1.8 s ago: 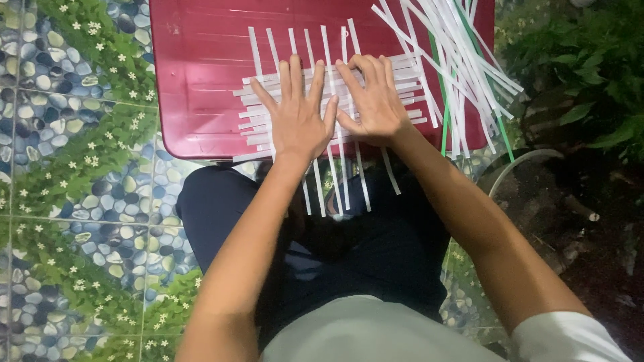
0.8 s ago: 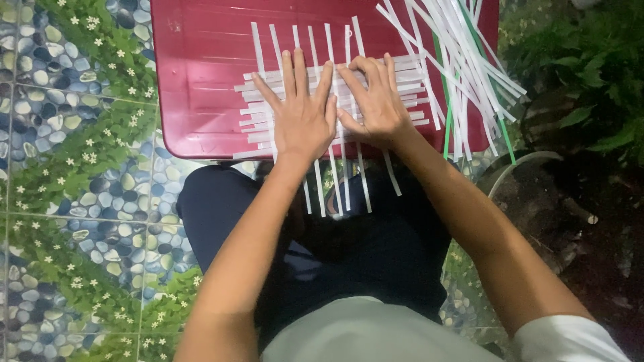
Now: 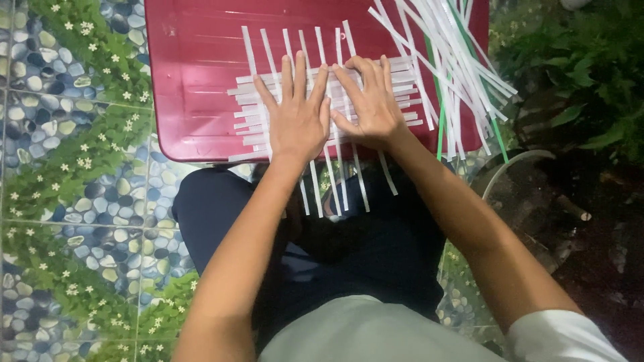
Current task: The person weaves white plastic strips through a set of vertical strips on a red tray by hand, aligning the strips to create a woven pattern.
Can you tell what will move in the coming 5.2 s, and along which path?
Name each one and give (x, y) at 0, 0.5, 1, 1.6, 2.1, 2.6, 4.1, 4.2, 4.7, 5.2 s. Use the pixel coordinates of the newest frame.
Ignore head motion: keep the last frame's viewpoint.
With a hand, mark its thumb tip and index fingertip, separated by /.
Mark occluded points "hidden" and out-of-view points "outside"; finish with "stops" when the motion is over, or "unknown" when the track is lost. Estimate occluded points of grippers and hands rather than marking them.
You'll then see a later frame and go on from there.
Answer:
left hand: (330, 99)/(327, 62) (329, 99)/(326, 63) (328, 101)/(327, 63) (328, 101)/(327, 63) (329, 101)/(327, 64) (327, 99)/(320, 61) (327, 99)/(317, 64) (331, 101)/(317, 65) (338, 148)/(318, 70) (337, 142)/(312, 70)
right hand: (332, 110)/(335, 69) (372, 148)/(370, 83) (375, 152)/(354, 83) (367, 151)/(358, 64) (360, 144)/(351, 67) (334, 154)/(323, 63) (333, 153)/(325, 61) (334, 150)/(325, 62) (330, 147)/(325, 62) (329, 147)/(323, 63)

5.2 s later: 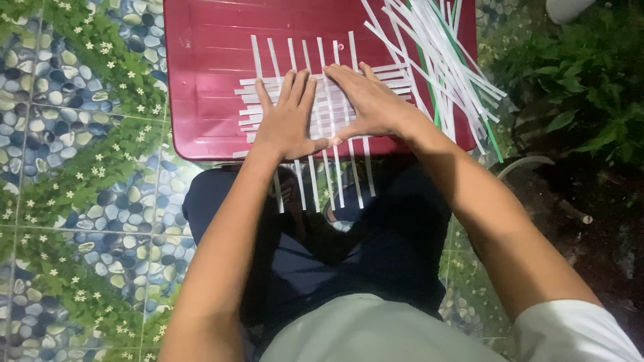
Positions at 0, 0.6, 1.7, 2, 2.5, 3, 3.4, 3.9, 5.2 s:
white plastic strip: hidden hidden (436, 74) (441, 74) (498, 46) (433, 78) (417, 71) (416, 74) (393, 72)
woven mat of white strips: (324, 111) (325, 117) (316, 114) (313, 118) stops
left hand: (338, 142)/(314, 76) (329, 148)/(315, 83) (351, 121)/(347, 87) (347, 122)/(344, 90) (349, 122)/(345, 86) (345, 123)/(343, 92) (345, 122)/(342, 91) (344, 123)/(341, 92) (346, 122)/(331, 81)
right hand: (331, 146)/(325, 69) (333, 153)/(325, 78) (417, 88)/(416, 88) (436, 94)/(436, 80) (502, 35)/(493, 27) (404, 61)/(388, 51) (387, 65)/(370, 60) (382, 71)/(368, 66) (366, 64)/(356, 72)

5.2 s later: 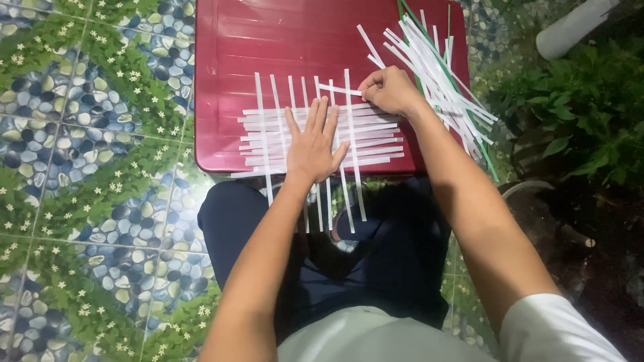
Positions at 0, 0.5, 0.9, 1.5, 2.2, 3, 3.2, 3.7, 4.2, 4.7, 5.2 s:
white plastic strip: (393, 98) (394, 100) (393, 98) (382, 97) (377, 96) (375, 98) (375, 98) (374, 99) (372, 98) stops
left hand: (351, 141)/(337, 105) (343, 140)/(330, 108) (333, 142)/(326, 119) (331, 143)/(326, 118) (330, 143)/(326, 118) (329, 142)/(325, 117) (331, 142)/(324, 116) (323, 112)/(300, 73) (318, 131)/(302, 95) (327, 128)/(293, 96) (321, 129)/(296, 105)
right hand: (369, 90)/(360, 97) (369, 92)/(360, 96) (369, 91)/(361, 95) (360, 89)/(351, 95) (342, 88)/(347, 78) (324, 95)/(325, 104) (323, 96)/(321, 104) (321, 100)/(317, 97) stops

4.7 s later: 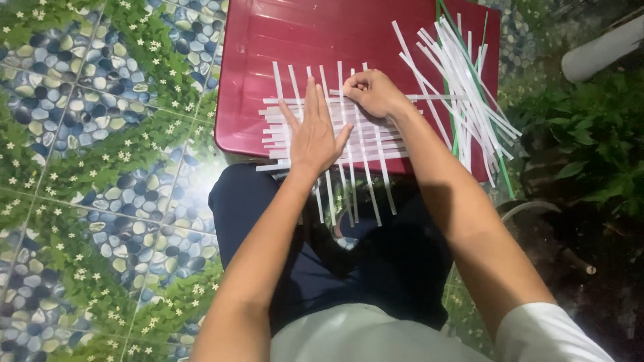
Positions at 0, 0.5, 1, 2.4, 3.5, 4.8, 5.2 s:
left hand: (352, 122)/(321, 85) (346, 122)/(323, 95) (347, 123)/(330, 92) (348, 122)/(322, 92) (346, 124)/(322, 94) stops
right hand: (347, 94)/(341, 91) (346, 94)/(343, 93) (348, 94)/(342, 92) (345, 93)/(347, 94) (395, 122)/(390, 88) (387, 169)/(380, 107) (375, 133)/(380, 88)

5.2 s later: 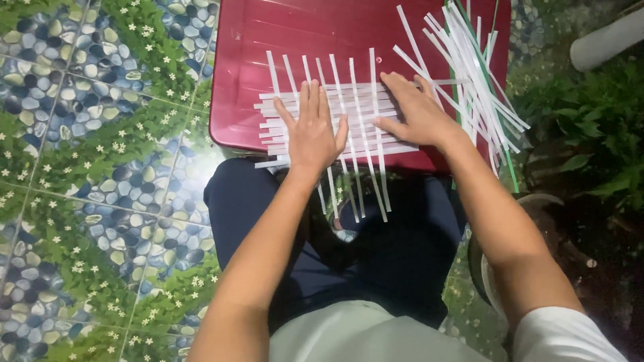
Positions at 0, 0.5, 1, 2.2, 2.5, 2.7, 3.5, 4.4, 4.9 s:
white plastic strip: (397, 83) (397, 84) (396, 84) (392, 86) (393, 85) (393, 84) (387, 86) (381, 87) (380, 85)
left hand: (344, 116)/(323, 88) (343, 118)/(322, 85) (343, 118)/(321, 86) (344, 121)/(336, 103) (344, 123)/(335, 104) (344, 123)/(336, 103) (343, 124)/(337, 100) (344, 125)/(337, 100) (345, 125)/(335, 107)
right hand: (375, 125)/(382, 78) (381, 111)/(393, 72) (380, 110)/(393, 70) (325, 70)/(309, 48) (324, 76)/(304, 52) (324, 89)/(303, 57) (326, 80)/(304, 58) (328, 86)/(331, 87) (312, 90)/(309, 80)

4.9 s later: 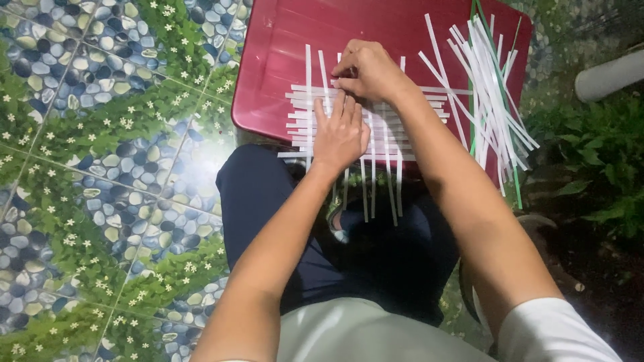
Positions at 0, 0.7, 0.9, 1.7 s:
white plastic strip: (402, 87) (395, 82) (393, 84) (391, 67)
right hand: (335, 84)/(334, 74) (324, 77)/(326, 79) (323, 75)/(324, 77) (319, 70)/(330, 52)

